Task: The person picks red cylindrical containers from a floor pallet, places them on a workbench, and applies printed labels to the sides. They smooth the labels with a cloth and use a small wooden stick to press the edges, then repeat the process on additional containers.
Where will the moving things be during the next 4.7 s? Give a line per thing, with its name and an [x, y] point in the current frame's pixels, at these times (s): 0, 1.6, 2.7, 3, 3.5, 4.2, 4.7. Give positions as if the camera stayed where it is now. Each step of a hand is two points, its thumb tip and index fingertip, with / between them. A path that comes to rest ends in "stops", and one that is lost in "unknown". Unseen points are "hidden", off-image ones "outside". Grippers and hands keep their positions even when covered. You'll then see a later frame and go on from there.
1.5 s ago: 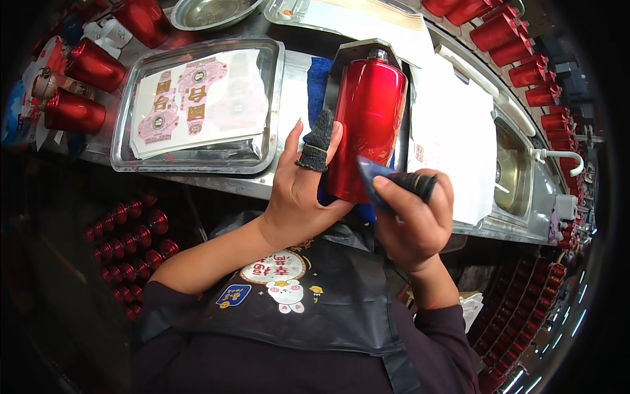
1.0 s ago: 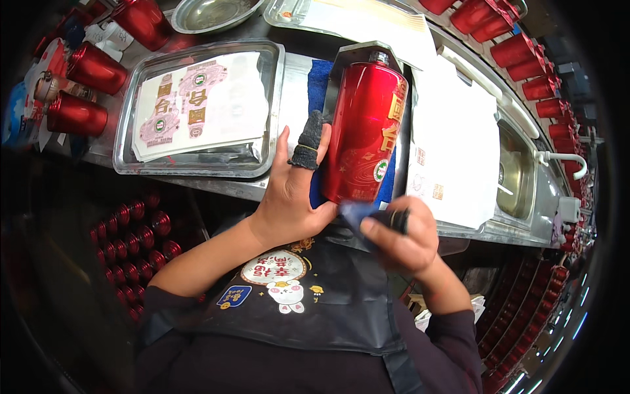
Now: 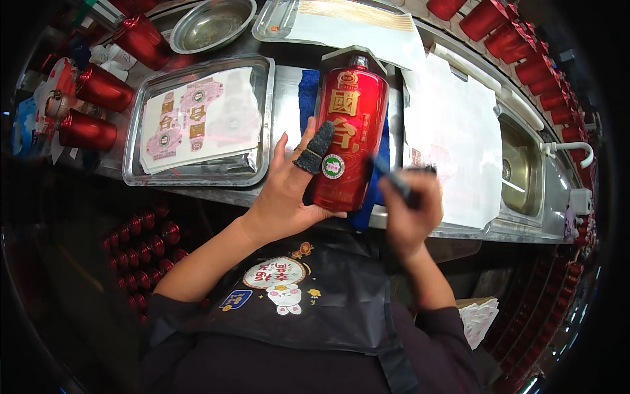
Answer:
dark blue scraper card: [390, 177] [380, 133] [423, 154] [395, 142] [339, 224] [434, 128] [418, 61]
left hand: [340, 214]/[330, 134] [340, 138]/[334, 118] [330, 211]/[318, 168] [326, 197]/[324, 142] [333, 199]/[336, 143] [353, 213]/[376, 161] [330, 184]/[314, 104]
right hand: [378, 182]/[397, 177] [361, 162]/[370, 131] [444, 119]/[421, 117] [392, 155]/[399, 134] [357, 225]/[353, 220] [440, 105]/[431, 100] [403, 37]/[416, 45]

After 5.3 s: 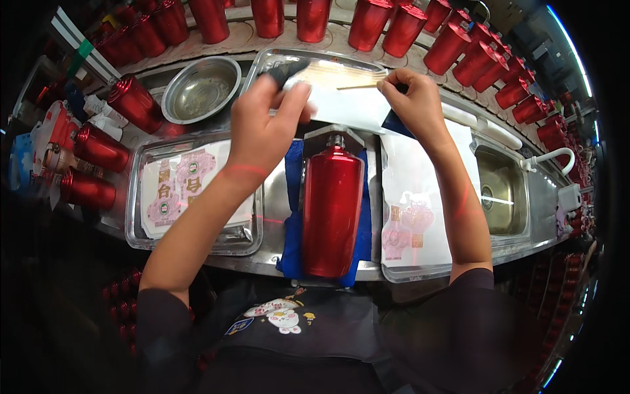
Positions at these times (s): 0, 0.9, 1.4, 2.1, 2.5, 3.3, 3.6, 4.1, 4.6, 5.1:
dark blue scraper card: [396, 123] [393, 236] [382, 301] [384, 296] [377, 295] [370, 293] stops
thin gold decal strip: [358, 87] [349, 197] [338, 267] [341, 263] [335, 260] [338, 260] [340, 260] stops
left hand: [309, 93]/[307, 74] [345, 284]/[353, 276] [311, 268]/[307, 247] [314, 261]/[290, 225] [310, 276]/[295, 246] [305, 275]/[318, 269] [332, 270]/[332, 268] [320, 269]/[321, 270] [315, 265]/[320, 265] [323, 269]/[318, 270]
right hand: [381, 84]/[385, 87] [376, 272]/[365, 256] [363, 266]/[365, 270] [366, 259]/[368, 264] [357, 260]/[364, 265] [351, 259]/[358, 261] [354, 259]/[358, 261] [353, 264]/[358, 267] [352, 266]/[357, 270] [349, 263]/[353, 265]

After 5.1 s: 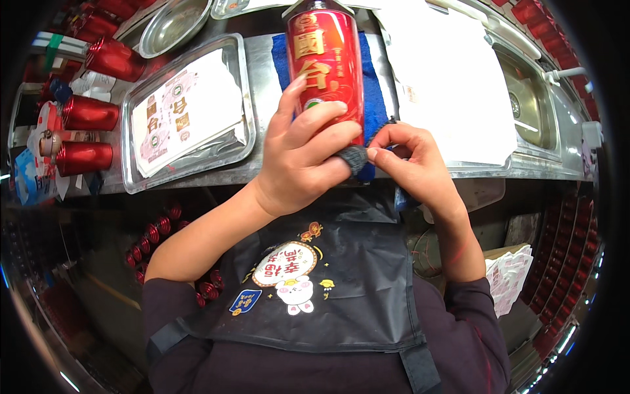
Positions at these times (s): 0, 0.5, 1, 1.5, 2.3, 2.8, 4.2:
dark blue scraper card: [403, 199] [406, 199] [404, 200] [397, 204] [392, 205] [396, 203] [366, 212]
thin gold decal strip: [358, 153] [362, 151] [354, 153] [343, 155] [338, 156] [348, 155] [326, 158]
left hand: [336, 165]/[327, 163] [338, 161]/[332, 162] [330, 164]/[328, 161] [330, 159]/[329, 153] [323, 159]/[325, 154] [324, 166]/[331, 161] [309, 162]/[317, 147]
right hand: [367, 154]/[373, 158] [370, 155]/[376, 160] [366, 156]/[372, 161] [357, 161]/[364, 164] [353, 159]/[359, 163] [358, 156]/[364, 163] [343, 155]/[366, 149]

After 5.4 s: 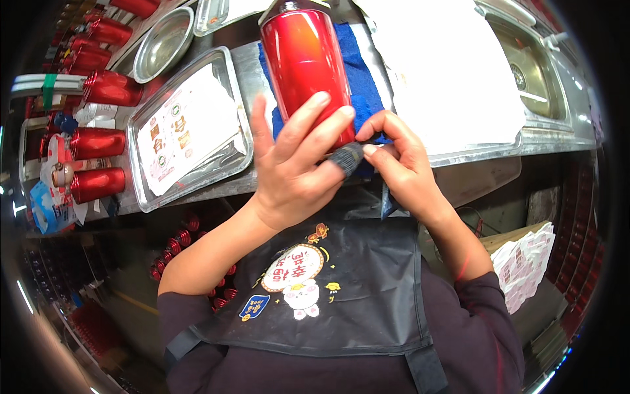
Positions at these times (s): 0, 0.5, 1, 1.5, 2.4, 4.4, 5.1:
red metallic bottle: [307, 77] [309, 83] [313, 77] [312, 82] [312, 90] [321, 81] [317, 83]
dark blue scraper card: [390, 201] [380, 213] [410, 184] [434, 158] [424, 23] [383, 88] hidden
thin gold decal strip: hidden [327, 159] [345, 152] [334, 159] [331, 167] [337, 159] [335, 162]
translucent decal label with gold square: hidden hidden [412, 101] [412, 101] [412, 101] [337, 98] [342, 99]
left hand: [338, 160]/[334, 162] [313, 156]/[296, 109] [330, 153]/[304, 98] [322, 158]/[300, 100] [321, 165]/[300, 110] [350, 166]/[282, 85] [319, 120]/[279, 75]
right hand: [369, 150]/[366, 142] [376, 167]/[366, 160] [331, 185]/[322, 180] [423, 113]/[417, 98] outside [316, 57]/[317, 54] [338, 124]/[322, 53]

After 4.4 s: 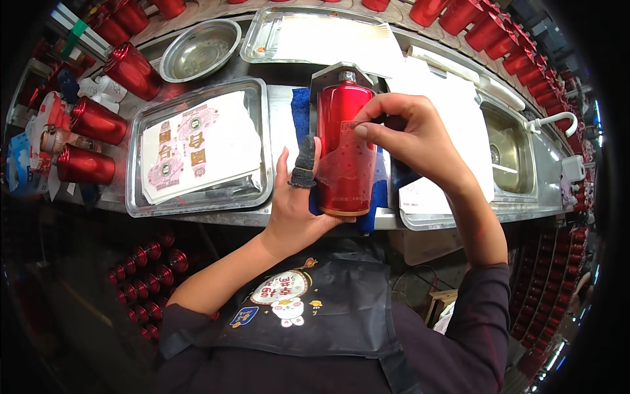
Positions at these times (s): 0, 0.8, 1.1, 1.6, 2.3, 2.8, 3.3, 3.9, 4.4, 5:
dark blue scraper card: [402, 169] hidden hidden [390, 206] [394, 209] [394, 215] [398, 214] [371, 187] [373, 74] [346, 225]
left hand: [349, 219]/[317, 141] [341, 180]/[311, 129] [339, 180]/[311, 130] [338, 170]/[313, 130] [335, 170]/[314, 128] [341, 175]/[315, 125] [340, 176]/[310, 127] [344, 183]/[313, 133] [347, 185]/[315, 135] [316, 177]/[295, 134]
right hand: [360, 132]/[358, 127] [353, 185]/[357, 124] [354, 179]/[357, 119] [359, 171]/[356, 118] [368, 167]/[359, 120] [364, 174]/[359, 124] [370, 172]/[372, 117] [375, 180]/[378, 156] [369, 97]/[367, 78] [353, 228]/[350, 226]

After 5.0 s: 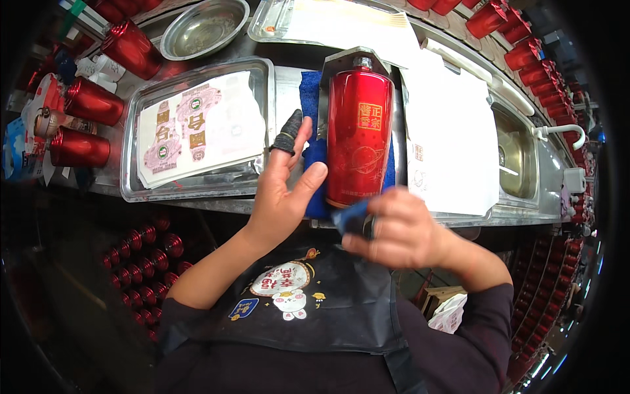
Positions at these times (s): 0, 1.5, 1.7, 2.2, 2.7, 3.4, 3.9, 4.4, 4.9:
red metallic bottle: [359, 136] [345, 133] [352, 134] [355, 135] [354, 136] [356, 135] [356, 143] [385, 114] [173, 366]
dark blue scraper card: [352, 219] [402, 155] [397, 159] [391, 158] [370, 204] [378, 156] [422, 181] [404, 166] [313, 183]
thin gold decal strip: [340, 205] [340, 204] [349, 204] [352, 203] [339, 204] [348, 205] [349, 208] [380, 159] hidden
translucent decal label with gold square: [366, 148] [342, 146] [360, 144] [365, 148] [370, 151] [362, 149] [366, 149] [390, 112] hidden
left hand: [323, 166]/[301, 118] [335, 199]/[310, 123] [341, 196]/[323, 120] [359, 199]/[357, 129] [347, 199]/[334, 124] [342, 204]/[322, 128] [349, 128]/[328, 89] [380, 34]/[361, 40] [160, 364]/[148, 362]
right hand: [359, 222]/[357, 221] [396, 153]/[408, 150] [402, 152]/[411, 148] [381, 165]/[392, 154] [370, 210]/[384, 200] [388, 156]/[397, 150] [424, 180]/[427, 161] [369, 178]/[398, 124] [277, 206]/[196, 198]

